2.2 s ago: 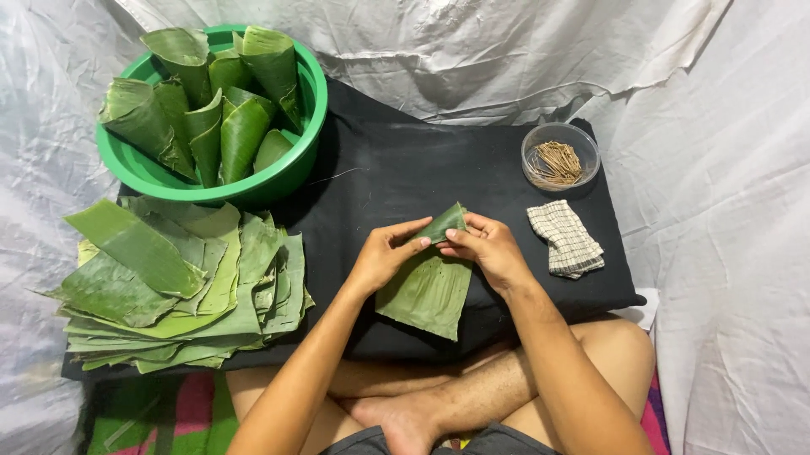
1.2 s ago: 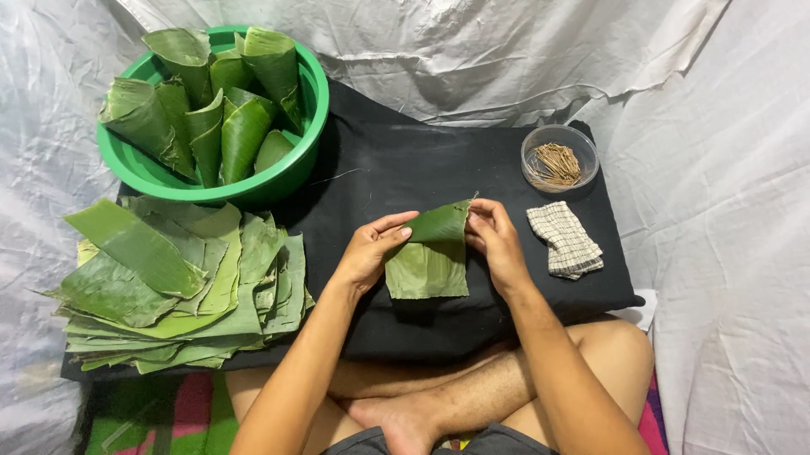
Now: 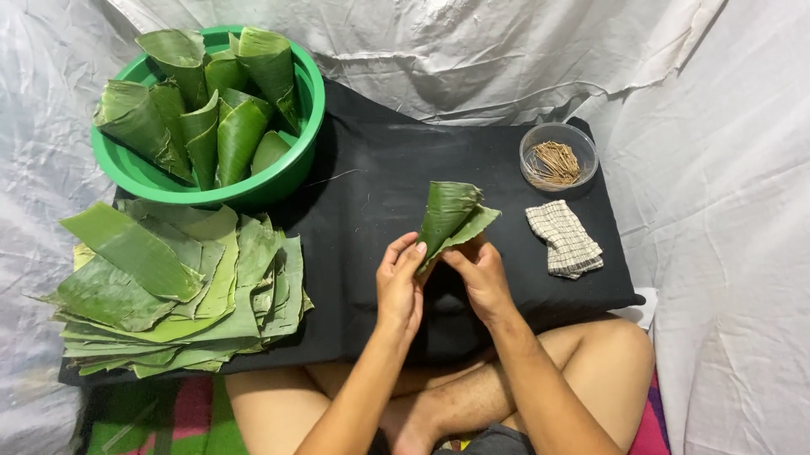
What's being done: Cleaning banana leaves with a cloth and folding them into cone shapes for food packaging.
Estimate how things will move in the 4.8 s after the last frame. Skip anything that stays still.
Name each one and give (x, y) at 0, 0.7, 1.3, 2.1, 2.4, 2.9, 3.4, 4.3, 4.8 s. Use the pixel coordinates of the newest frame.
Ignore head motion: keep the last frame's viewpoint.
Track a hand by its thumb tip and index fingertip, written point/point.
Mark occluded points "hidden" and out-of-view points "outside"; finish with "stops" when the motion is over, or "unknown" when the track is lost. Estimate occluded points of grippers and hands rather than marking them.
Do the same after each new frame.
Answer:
green banana leaf piece: (451, 221) (453, 232) (436, 252) (429, 253) (428, 250) (431, 248) (451, 244) (530, 208) (524, 195)
left hand: (424, 247)/(414, 234) (425, 257)/(418, 249) (433, 240)/(425, 261) (438, 257)/(431, 250) (457, 273)/(434, 252) (447, 262)/(424, 239) (466, 257)/(421, 222) (543, 219)/(544, 202) (537, 204)/(532, 189)
right hand: (441, 254)/(450, 228) (451, 234)/(450, 236) (420, 283)/(427, 250) (424, 289)/(431, 246) (430, 291)/(436, 239) (456, 269)/(454, 240) (473, 266)/(476, 240) (546, 220)/(549, 201) (581, 171)/(580, 167)

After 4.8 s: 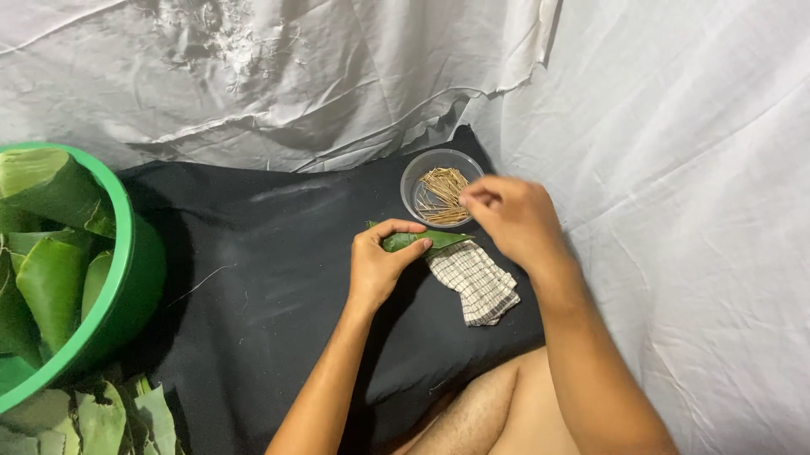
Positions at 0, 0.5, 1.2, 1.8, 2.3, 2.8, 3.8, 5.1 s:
green banana leaf piece: (415, 239) (405, 239) (404, 240) (405, 243) (404, 244) (412, 245) (414, 245) (297, 286)
left hand: (430, 247)/(423, 229) (425, 249)/(423, 229) (425, 249)/(424, 232) (427, 251)/(426, 234) (426, 252)/(429, 236) (426, 254)/(431, 238) (423, 254)/(429, 236) (302, 326)/(289, 293)
right hand: (464, 205)/(464, 200) (424, 182)/(430, 185) (443, 236)/(440, 229) (444, 247)/(443, 242) (444, 251)/(441, 247) (447, 254)/(445, 250) (450, 251)/(449, 244) (319, 316)/(328, 296)

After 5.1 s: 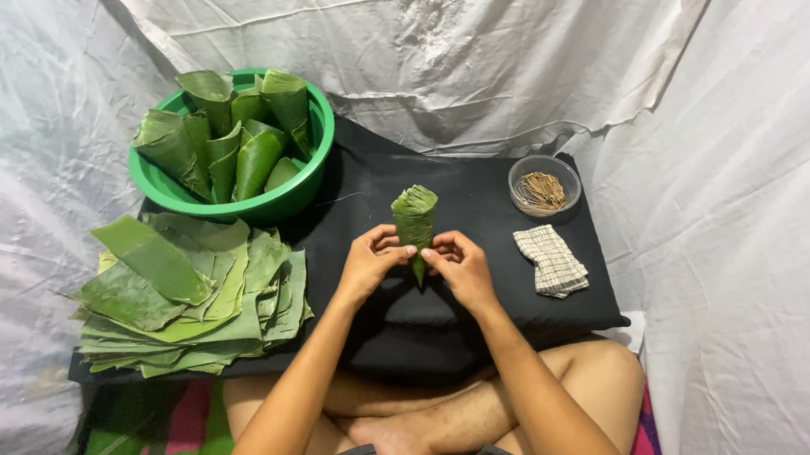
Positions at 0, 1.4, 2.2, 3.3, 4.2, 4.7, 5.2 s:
left hand: (413, 253)/(406, 231) (399, 246)/(394, 236) (403, 250)/(399, 230) (402, 249)/(399, 229) (381, 233)/(379, 221) stops
right hand: (423, 254)/(431, 244) (412, 252)/(421, 242) (414, 252)/(417, 239) (432, 232)/(447, 214) (427, 239)/(433, 234) (426, 246)/(431, 236) (427, 245)/(430, 241)

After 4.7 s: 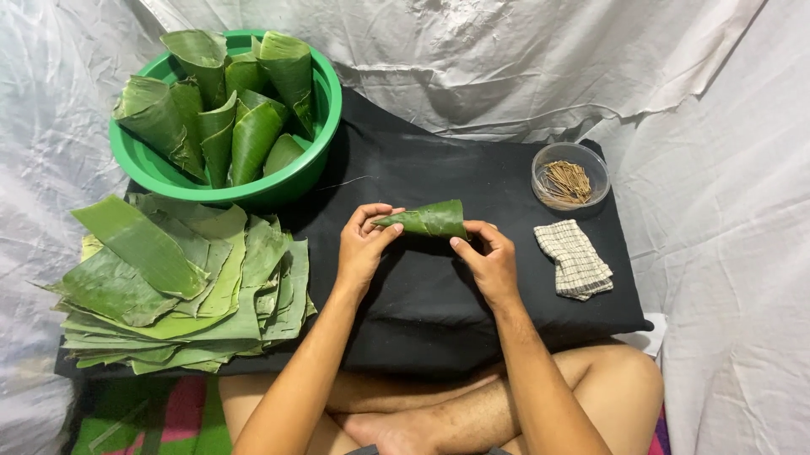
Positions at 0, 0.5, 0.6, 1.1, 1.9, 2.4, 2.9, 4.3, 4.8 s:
green banana leaf piece: (429, 220) (429, 220) (429, 220) (407, 229) (425, 240) (431, 254) (424, 222) (422, 208) (425, 208)
left hand: (401, 227)/(389, 208) (403, 230)/(393, 211) (406, 230)/(392, 209) (401, 222)/(390, 208) (429, 248)/(427, 224) (430, 250)/(431, 233) (391, 219)/(393, 212) (419, 239)/(417, 221) (420, 241)/(419, 222)
right hand: (449, 242)/(455, 231) (450, 241)/(453, 237) (449, 243)/(453, 239) (438, 245)/(439, 246) (437, 248)/(438, 243) (476, 223)/(467, 225) (477, 222)/(469, 216) (428, 257)/(432, 257) (436, 248)/(439, 242)

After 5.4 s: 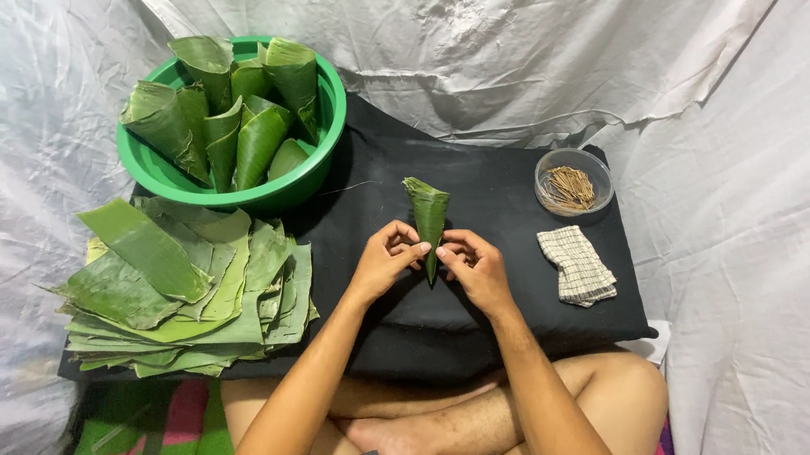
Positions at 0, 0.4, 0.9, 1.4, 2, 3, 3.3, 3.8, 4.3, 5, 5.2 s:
green banana leaf piece: (428, 220) (425, 219) (422, 223) (425, 222) (447, 228) (423, 221) (414, 224) (423, 245) (430, 250) (448, 249) (445, 247)
left hand: (428, 249)/(419, 240) (429, 250)/(414, 232) (425, 247)/(415, 233) (427, 250)/(422, 234) (422, 248)/(418, 231) (397, 223)/(395, 214) (406, 228)/(395, 207) (422, 244)/(410, 219) (423, 251)/(415, 230) (417, 259)/(424, 231) (422, 256)/(424, 231)
right hand: (440, 251)/(442, 237) (437, 255)/(442, 239) (441, 252)/(440, 240) (437, 255)/(440, 243) (467, 227)/(465, 223) (444, 249)/(445, 250) (428, 269)/(431, 264) (445, 248)/(448, 237) (441, 254)/(441, 241) (441, 262)/(440, 250) (442, 254)/(444, 249)

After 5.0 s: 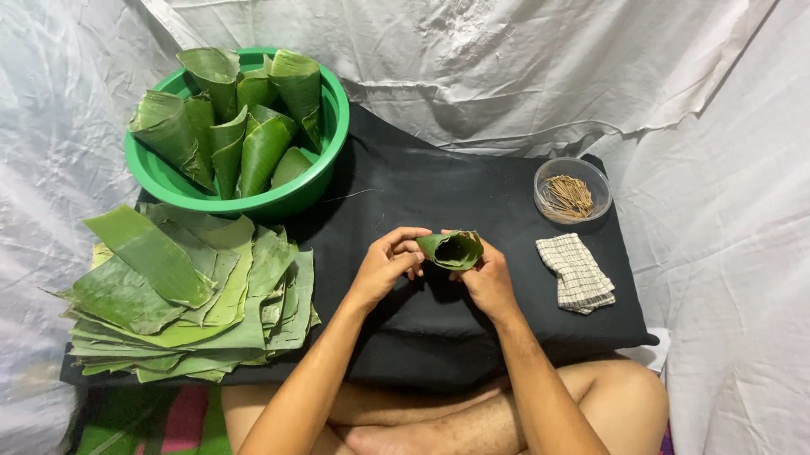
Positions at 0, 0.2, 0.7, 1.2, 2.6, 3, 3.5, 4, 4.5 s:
green banana leaf piece: (451, 250) (448, 248) (432, 255) (434, 239) (453, 217) (458, 224) (463, 237) (434, 238) (445, 231)
left hand: (420, 259)/(427, 232) (425, 257)/(428, 232) (425, 256)/(431, 233) (423, 256)/(427, 237) (432, 257)/(432, 241) (435, 267)/(437, 246) (431, 265)/(432, 246) (398, 227)/(397, 224) (408, 237)/(405, 230)
right hand: (444, 263)/(443, 251) (445, 255)/(447, 250) (443, 257)/(441, 238) (446, 259)/(444, 238) (440, 263)/(443, 256) (442, 251)/(454, 253) (472, 234)/(484, 222) (454, 248)/(466, 225) (466, 242)/(483, 215)

